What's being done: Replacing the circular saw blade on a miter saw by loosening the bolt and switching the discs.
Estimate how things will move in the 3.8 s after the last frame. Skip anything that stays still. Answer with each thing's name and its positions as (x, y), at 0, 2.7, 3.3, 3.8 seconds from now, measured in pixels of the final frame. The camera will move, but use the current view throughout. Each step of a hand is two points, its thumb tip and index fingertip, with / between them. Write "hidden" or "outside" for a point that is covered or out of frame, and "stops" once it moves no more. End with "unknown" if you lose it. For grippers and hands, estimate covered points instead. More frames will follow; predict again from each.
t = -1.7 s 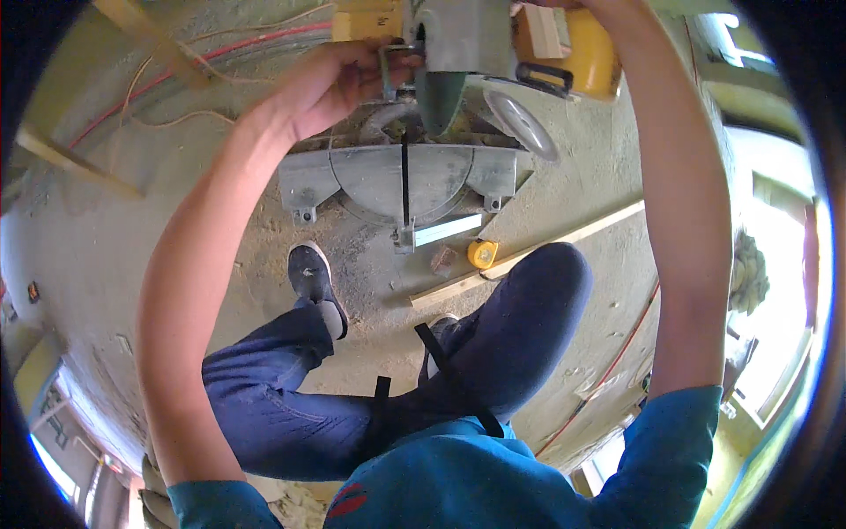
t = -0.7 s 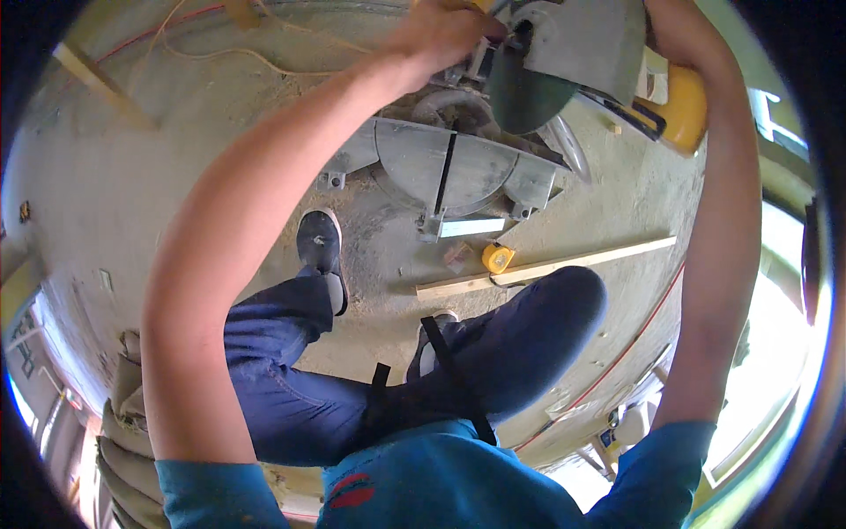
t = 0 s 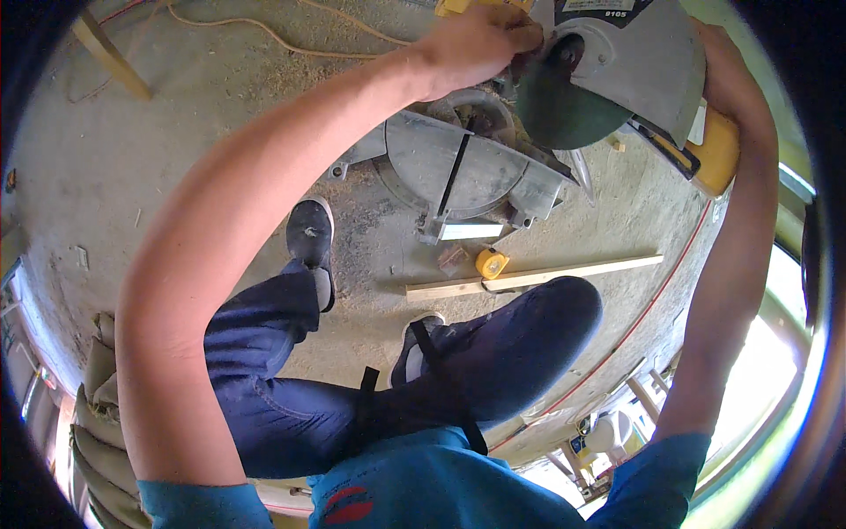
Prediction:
yellow and grey miter saw: (621, 73) hidden (608, 99) (592, 81)
left hand: (526, 35)/(528, 52) (564, 52)/(568, 25) (543, 46)/(542, 42) (525, 29)/(519, 51)

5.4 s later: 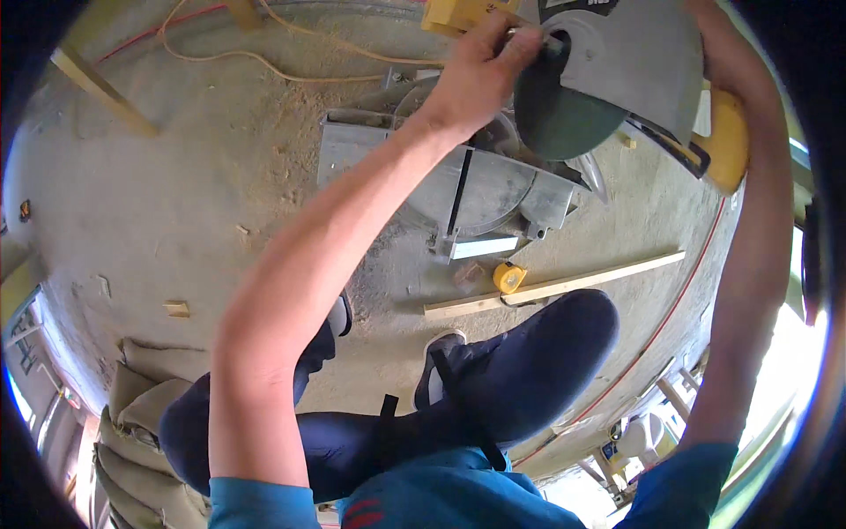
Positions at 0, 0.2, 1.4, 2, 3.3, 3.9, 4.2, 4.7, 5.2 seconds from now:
yellow and grey miter saw: (621, 73) (639, 83) (620, 84) (623, 75) (633, 76) (636, 79) (644, 77) (654, 79) (621, 88)
small metal socket wrench: (526, 34) (545, 52) (528, 93) (502, 125) (487, 153) (531, 45) (533, 44) (536, 40) hidden
left hand: (538, 32)/(539, 36) (544, 49)/(545, 53) (534, 24)/(549, 29) (505, 110)/(500, 119) (473, 150)/(482, 164) (551, 47)/(547, 52) (556, 49)/(552, 44) (560, 41)/(554, 52) (528, 33)/(522, 58)
right hand: (674, 46)/(662, 16) (715, 66)/(708, 45) (657, 35)/(641, 11) (682, 51)/(674, 24) (681, 47)/(673, 25) (674, 11)/(680, 11) (692, 29)/(695, 24) (705, 48)/(705, 35) (684, 50)/(672, 29)

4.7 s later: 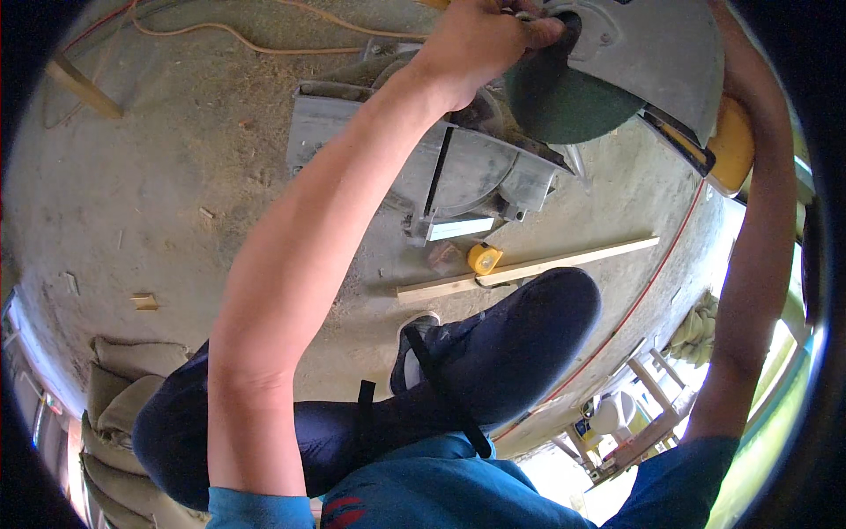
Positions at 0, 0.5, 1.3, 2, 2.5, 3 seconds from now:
yellow and grey miter saw: (641, 66) (616, 73) (580, 64) stops
toothed steel saw blade: (576, 160) (576, 160) (576, 160) (584, 120) (586, 134) (586, 134)
light blue metal bar: (460, 227) (460, 227) (460, 227) (460, 227) (460, 227) (535, 225)
left hand: (553, 19)/(544, 30) (518, 8)/(505, 34) outside/(458, 31) outside/(464, 27) (492, 6)/(470, 36) outside/(387, 12)
right hand: (698, 43)/(698, 32) (683, 45)/(674, 23) (679, 117)/(699, 71) (572, 143)/(577, 129) (500, 234)/(500, 218) (526, 244)/(534, 230)

